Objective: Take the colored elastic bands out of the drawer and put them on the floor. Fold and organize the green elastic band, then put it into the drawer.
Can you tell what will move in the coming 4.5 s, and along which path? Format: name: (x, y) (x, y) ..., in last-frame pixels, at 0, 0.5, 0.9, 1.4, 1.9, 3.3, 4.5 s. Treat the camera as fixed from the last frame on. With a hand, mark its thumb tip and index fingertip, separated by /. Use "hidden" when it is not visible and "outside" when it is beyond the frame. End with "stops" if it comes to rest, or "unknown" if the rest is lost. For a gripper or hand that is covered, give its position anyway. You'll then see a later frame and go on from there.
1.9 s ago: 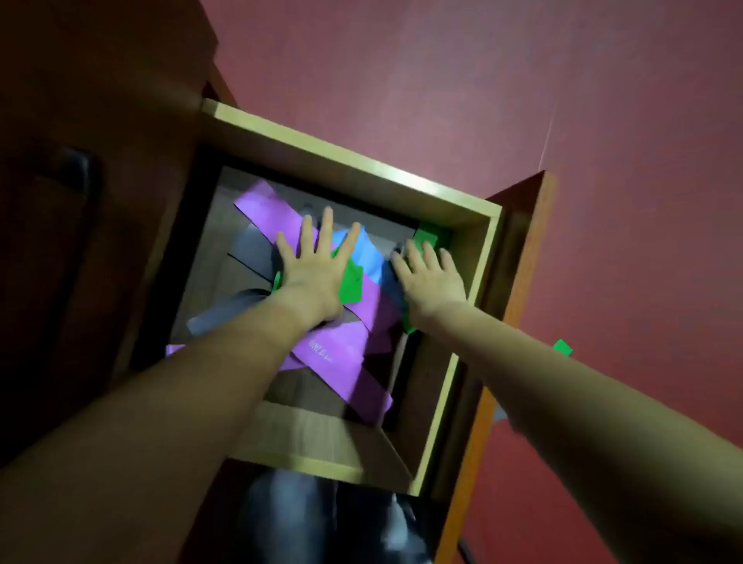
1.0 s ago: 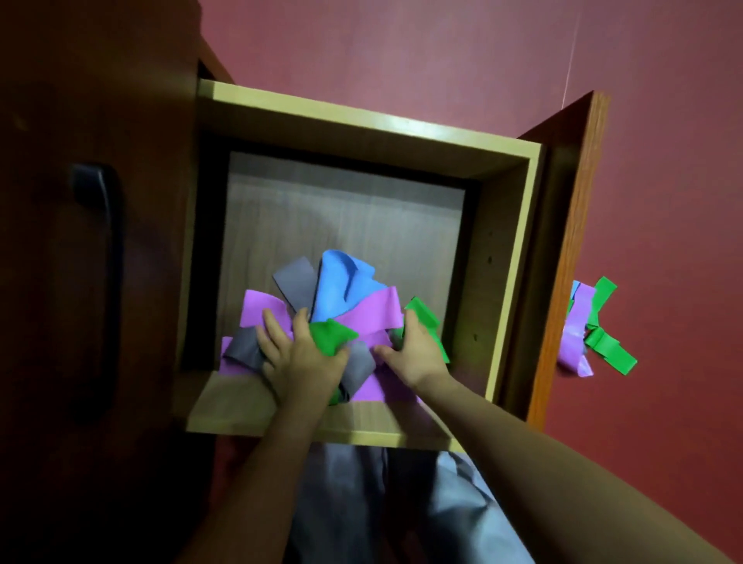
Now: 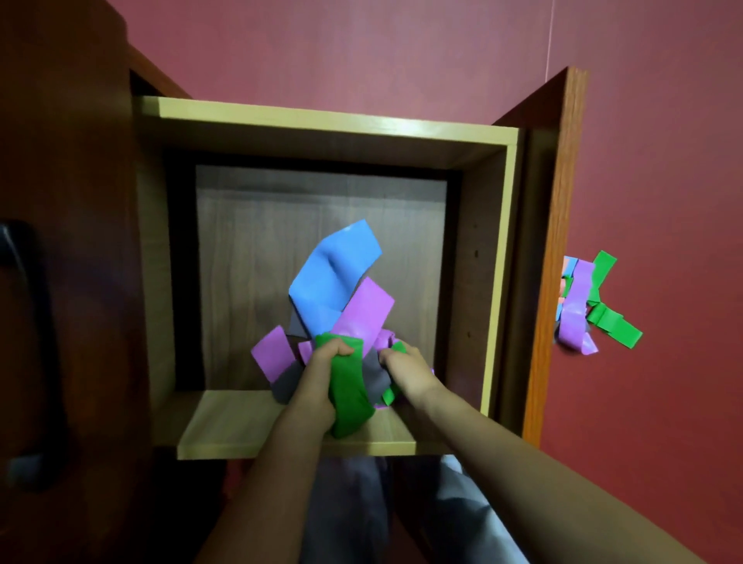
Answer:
bunch of colored elastic bands: (346, 337) (360, 340) (340, 335) (341, 338) (351, 337) (590, 331) (590, 331)
left hand: (356, 352)/(367, 353) (369, 358)/(386, 363) (340, 341)/(345, 339) (337, 351)/(339, 345) (373, 363)/(375, 363) (689, 399)/(646, 335) (579, 338)/(581, 334)
right hand: (383, 358)/(379, 362) (406, 375)/(412, 378) (389, 375)/(406, 352) (392, 379)/(413, 356) (398, 336)/(398, 341) outside (626, 381)/(619, 372)

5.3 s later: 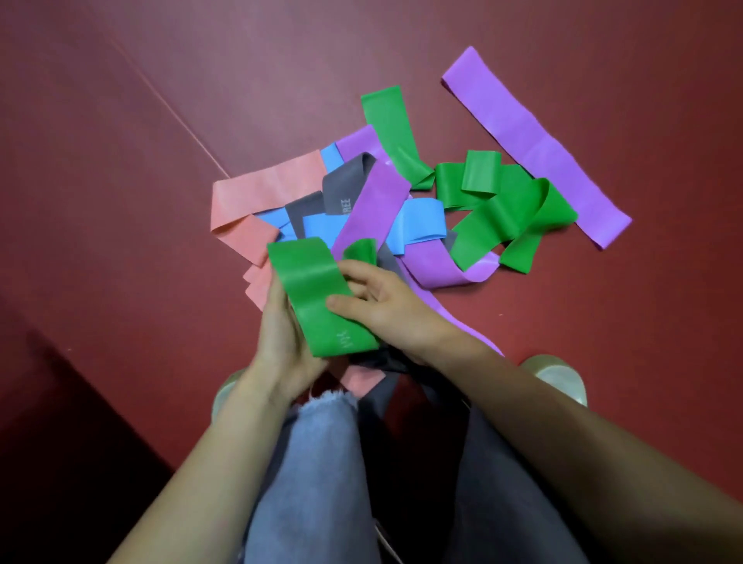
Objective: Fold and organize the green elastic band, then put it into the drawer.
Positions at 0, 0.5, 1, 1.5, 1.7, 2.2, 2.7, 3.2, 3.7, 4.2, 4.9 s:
green elastic band: (319, 297) (363, 278) (387, 271) (379, 281) (378, 284) (371, 284) (384, 261) (385, 262) (379, 242) (368, 240) (381, 245)
green elastic band: (511, 221) (511, 221) (537, 206) (546, 203) (545, 204) (547, 206) (451, 282) (402, 256) (391, 248) (379, 245) (387, 250)
green elastic band: (476, 180) (476, 180) (476, 180) (476, 180) (476, 180) (476, 180) (476, 180) (476, 180) (476, 180) (476, 180) (480, 160)
left hand: (293, 261)/(354, 276) (361, 235)/(386, 238) (392, 235)/(413, 236) (383, 243)/(402, 245) (381, 247)/(400, 248) (372, 247)/(390, 247) (385, 223)/(410, 219) (362, 203)/(436, 224) (359, 194)/(396, 195) (341, 174)/(379, 176) (364, 193)/(401, 197)
right hand: (329, 303)/(313, 277) (432, 263)/(404, 249) (481, 257)/(472, 232) (503, 278)/(494, 251) (484, 263)/(478, 227) (474, 238)/(475, 240) (446, 254)/(445, 251) (405, 234)/(417, 205) (388, 291)/(419, 310) (407, 260)/(409, 250) (501, 157)/(489, 156)

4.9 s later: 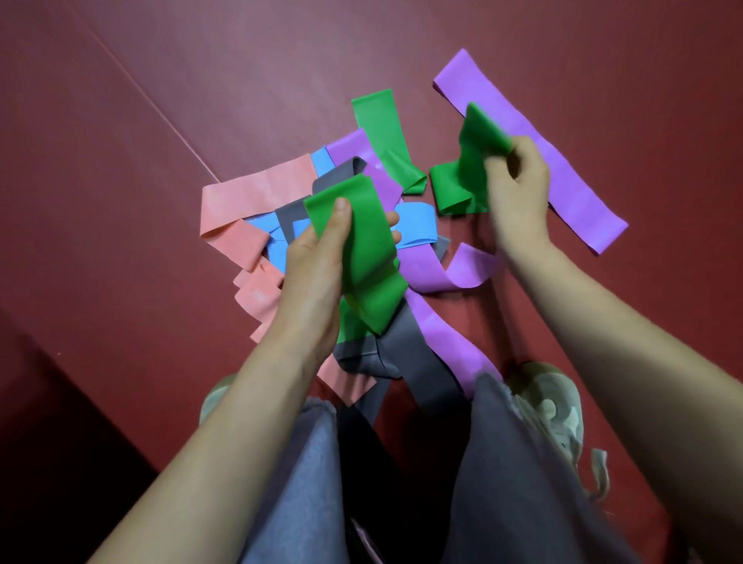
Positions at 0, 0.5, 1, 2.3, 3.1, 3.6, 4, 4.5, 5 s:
green elastic band: (366, 250) (361, 293) (368, 251) (387, 77) (345, 234) (345, 241) (363, 233) (346, 251) (346, 254)
green elastic band: (470, 163) (366, 224) (358, 246) hidden hidden hidden hidden hidden hidden
green elastic band: (385, 137) (385, 137) (385, 137) hidden (387, 141) (432, 160) (428, 165) (414, 223) (412, 209)
left hand: (347, 198)/(384, 202) (362, 205)/(383, 197) (358, 199)/(397, 197) outside (342, 177)/(378, 181) (343, 178)/(390, 188) (357, 185)/(402, 173) (341, 202)/(378, 203) (342, 210)/(376, 213)
right hand: (491, 161)/(479, 160) (380, 219)/(367, 176) (374, 238)/(384, 173) (338, 269)/(337, 263) (413, 190)/(411, 159) (445, 177)/(438, 162) (432, 146)/(414, 128) (414, 218)/(380, 174) (436, 190)/(408, 144)

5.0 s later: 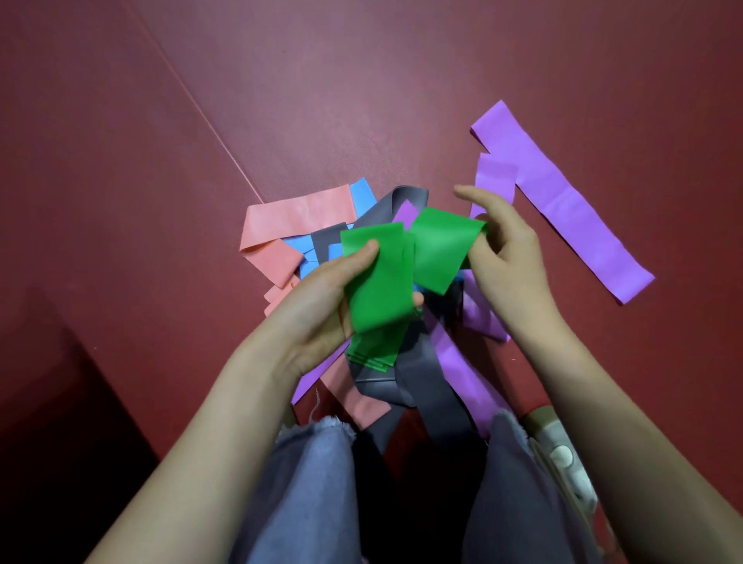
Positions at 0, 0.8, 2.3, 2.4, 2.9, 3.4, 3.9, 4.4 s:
green elastic band: (381, 285) (370, 264) (442, 205) (484, 152) hidden hidden hidden hidden
green elastic band: (443, 247) (436, 283) (454, 212) hidden hidden hidden hidden hidden
left hand: (381, 244)/(413, 250) (364, 220)/(392, 222) (457, 111)/(495, 111) outside unknown
right hand: (468, 232)/(446, 187) (412, 277)/(393, 270) (429, 192)/(486, 119) (491, 132)/(570, 2) unknown

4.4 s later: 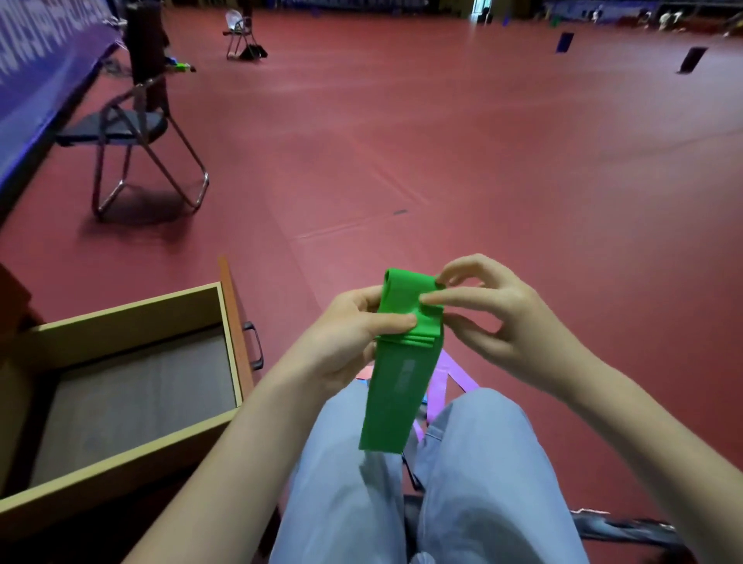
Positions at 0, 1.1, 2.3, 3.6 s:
green elastic band: (403, 355) (413, 390) (411, 397) (397, 400)
left hand: (419, 324)/(434, 297) (387, 298)/(441, 338) (427, 373)/(427, 345) (396, 367)/(411, 362)
right hand: (440, 309)/(413, 293) (441, 341)/(414, 323) (423, 385)/(402, 358) (406, 404)/(404, 374)

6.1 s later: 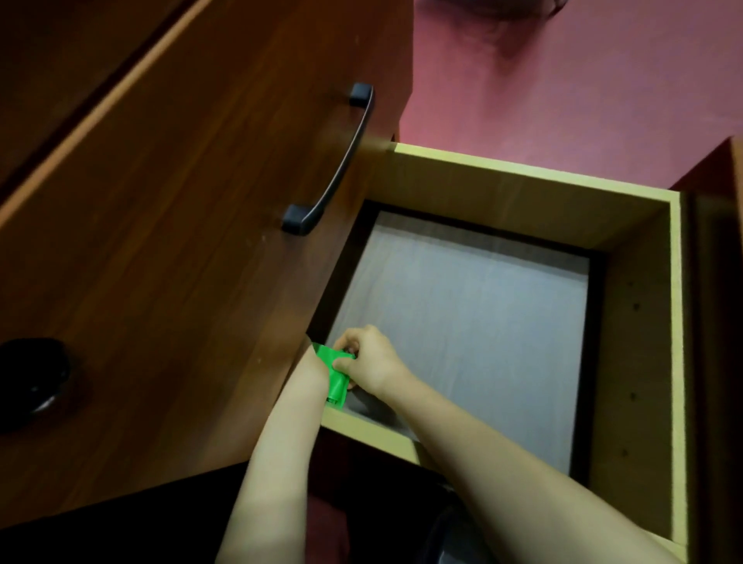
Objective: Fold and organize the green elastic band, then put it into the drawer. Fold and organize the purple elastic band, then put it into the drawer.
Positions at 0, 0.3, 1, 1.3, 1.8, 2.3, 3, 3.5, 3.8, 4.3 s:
green elastic band: (333, 372) (350, 358) (718, 541) hidden hidden hidden hidden hidden hidden hidden
purple elastic band: hidden hidden (712, 502) (712, 502) (733, 505) outside outside outside outside outside
right hand: (337, 362)/(333, 358) (366, 356)/(369, 332) outside outside outside outside outside outside outside outside

